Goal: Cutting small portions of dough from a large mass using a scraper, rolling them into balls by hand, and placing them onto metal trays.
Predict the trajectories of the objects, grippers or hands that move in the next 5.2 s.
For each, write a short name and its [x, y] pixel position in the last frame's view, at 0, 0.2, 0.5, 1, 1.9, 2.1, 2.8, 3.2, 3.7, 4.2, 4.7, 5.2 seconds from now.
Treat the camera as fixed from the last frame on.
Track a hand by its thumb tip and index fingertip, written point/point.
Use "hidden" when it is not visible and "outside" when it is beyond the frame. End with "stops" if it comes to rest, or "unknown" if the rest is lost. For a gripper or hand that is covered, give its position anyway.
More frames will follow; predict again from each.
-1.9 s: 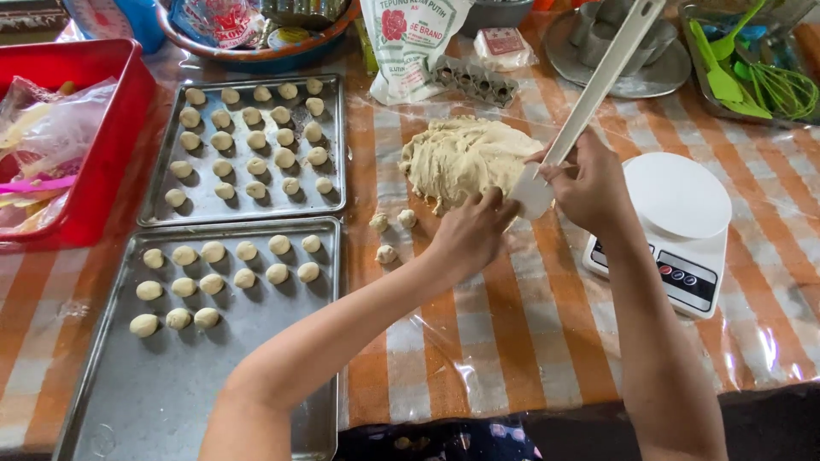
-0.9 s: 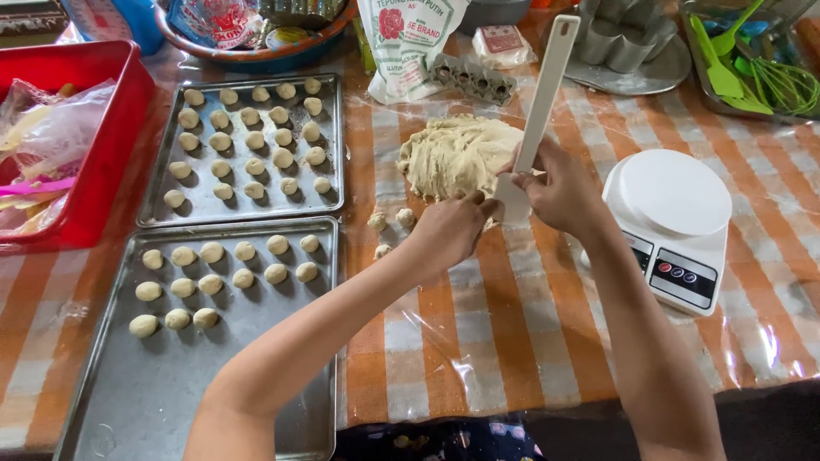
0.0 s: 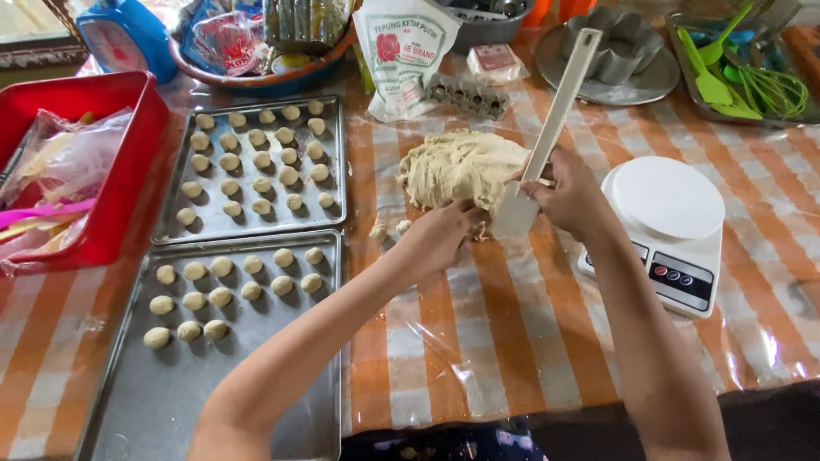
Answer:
white plastic spatula: [551, 131] [574, 121] [557, 136] [575, 172] [569, 176] stops
small dough piece: hidden hidden hidden hidden hidden [632, 160] [661, 189] [660, 191] [580, 213] [497, 236] [411, 260] [417, 252]
left hand: [458, 236]/[468, 224] [488, 251]/[489, 223] [494, 234]/[491, 231] [474, 256]/[473, 240] [476, 237]/[483, 210] [460, 265]/[453, 265] [458, 293]/[450, 274] [458, 294]/[453, 275] [429, 298]/[435, 297] [425, 329]/[436, 310] [434, 334]/[454, 302] [382, 279]/[394, 281]
right hand: [525, 183]/[525, 169] [539, 167]/[545, 151] [530, 176]/[539, 161] [579, 180]/[593, 165] [521, 190]/[501, 180] [614, 158]/[617, 152] [694, 157]/[668, 165] [711, 165]/[690, 155] [637, 183]/[654, 173] [634, 192]/[634, 188] [412, 266]/[408, 257] [449, 246]/[428, 234]

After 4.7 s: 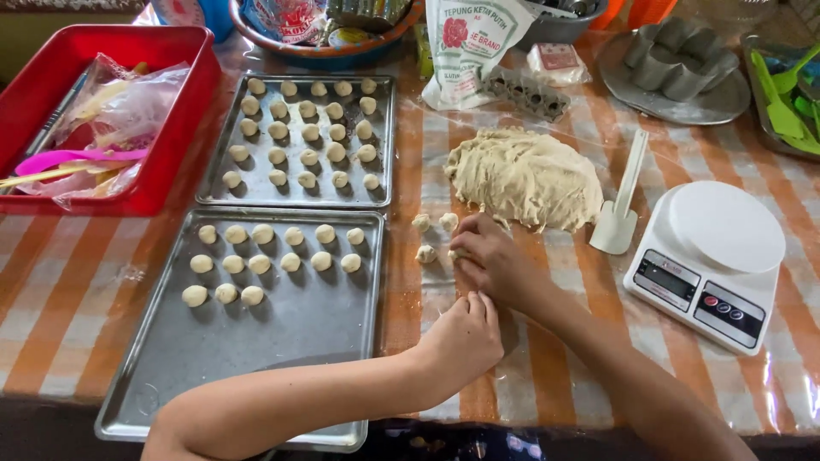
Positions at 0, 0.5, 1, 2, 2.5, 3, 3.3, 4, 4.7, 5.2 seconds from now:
white plastic spatula: [625, 193] [625, 193] [614, 188] [625, 134] [604, 141] [598, 140] [618, 138] [651, 142] [625, 181] [625, 180]
small dough piece: hidden hidden hidden hidden hidden hidden hidden [526, 232] [539, 232] [520, 207]
left hand: [466, 333]/[491, 304] [424, 270]/[435, 274] [442, 249]/[440, 257] [537, 239]/[543, 250] [528, 265]/[524, 264] [511, 271]/[514, 279] [526, 252]/[537, 240] [520, 227]/[532, 221] [554, 235]/[553, 223] [560, 202]/[548, 204]
right hand: [455, 261]/[452, 252] [495, 247]/[475, 231] [611, 206]/[627, 185] [576, 192]/[581, 174] [586, 209]/[581, 181] [566, 196]/[563, 179] [590, 203]/[594, 174] [576, 197]/[584, 180] [625, 201]/[632, 190] [592, 199]/[570, 182]

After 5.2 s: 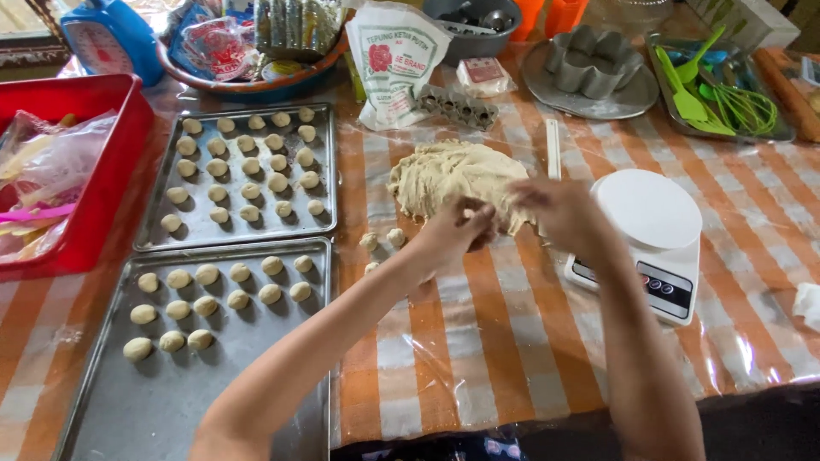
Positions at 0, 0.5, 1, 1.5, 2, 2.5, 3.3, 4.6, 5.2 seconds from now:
white plastic spatula: [555, 177] [555, 177] [555, 177] [555, 177] [555, 177] [555, 177] [551, 166] [542, 145] [564, 149]
small dough piece: [470, 214] [524, 209] [586, 202] [658, 195] [526, 246] [372, 306] hidden [370, 307] [370, 307]
left hand: [493, 207]/[486, 209] [453, 308]/[450, 298] [456, 313]/[458, 288] [435, 306]/[454, 294] [433, 222]/[448, 200] [426, 220]/[441, 200] [480, 237]/[501, 228] [505, 270]/[513, 246] [508, 274]/[516, 252]
right hand: [524, 200]/[502, 186] [635, 196]/[650, 177] [622, 175]/[609, 168] [717, 202]/[693, 169] [493, 225]/[493, 223] [380, 316]/[370, 304] [547, 195]/[555, 178] [525, 194]/[515, 186] [521, 203]/[513, 194]

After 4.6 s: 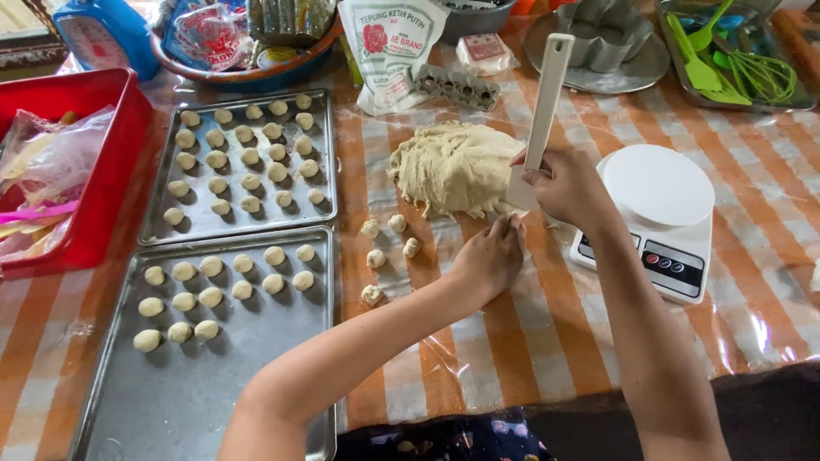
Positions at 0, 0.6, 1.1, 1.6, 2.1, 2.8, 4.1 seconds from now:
white plastic spatula: [541, 122] [564, 124] [559, 123] [571, 147] [549, 161] stops
left hand: [507, 253]/[515, 228] [511, 257]/[519, 234] [507, 255]/[514, 238] [500, 233]/[515, 216] [496, 235]/[513, 225] [474, 201]/[508, 176] [487, 159]/[495, 153]
right hand: [526, 174]/[515, 166] [522, 183]/[513, 174] [534, 178]/[529, 173] [562, 185]/[576, 150] [543, 161]/[535, 149] [491, 206]/[491, 168] [525, 176]/[509, 171]

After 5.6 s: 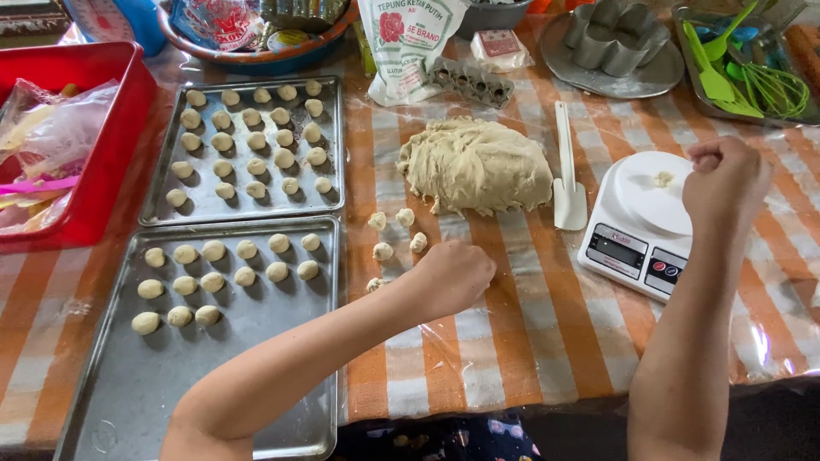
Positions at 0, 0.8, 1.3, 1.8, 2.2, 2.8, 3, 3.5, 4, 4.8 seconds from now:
white plastic spatula: [566, 166] [566, 166] [566, 166] [572, 162] [554, 173] [686, 86] [612, 107] [592, 118] [580, 130] [585, 118]
small dough piece: [662, 179] [455, 282] [413, 277] stops
left hand: [460, 273]/[461, 290] [477, 199]/[486, 203] [468, 189]/[479, 189] [514, 221]/[528, 208] [502, 228]/[513, 224] [494, 230]/[511, 227] [498, 225]/[515, 219] [517, 228]/[535, 224] [510, 245]/[512, 244] [504, 261]/[508, 256]
right hand: [722, 167]/[689, 158] [440, 299]/[430, 290] [536, 204]/[519, 207] [549, 200]/[554, 162] [547, 179]/[569, 160] [631, 114]/[639, 109] [574, 140]/[579, 135] [553, 170]/[553, 153] [550, 178]/[547, 167] [535, 176]/[534, 169]

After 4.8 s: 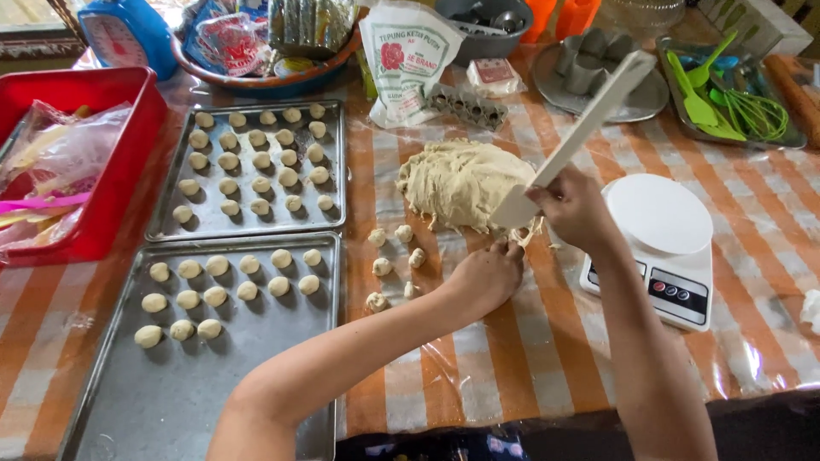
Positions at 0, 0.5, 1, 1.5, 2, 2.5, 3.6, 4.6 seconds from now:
white plastic spatula: [574, 138] [576, 147] [583, 173] [557, 200] stops
small dough piece: hidden hidden hidden hidden [668, 179] [667, 200] [380, 322] [384, 337]
left hand: [500, 275]/[504, 270] [495, 269]/[506, 262] [510, 244]/[512, 242] [503, 186]/[500, 186] [508, 273]/[510, 274] [467, 294]/[469, 302] [472, 375]/[483, 374] [456, 207]/[472, 201]
right hand: [528, 192]/[527, 186] [554, 195]/[556, 187] [569, 214]/[574, 193] [495, 213]/[495, 175] [648, 179]/[663, 181] [740, 195]/[715, 166] [391, 341]/[374, 329] [540, 216]/[564, 166]

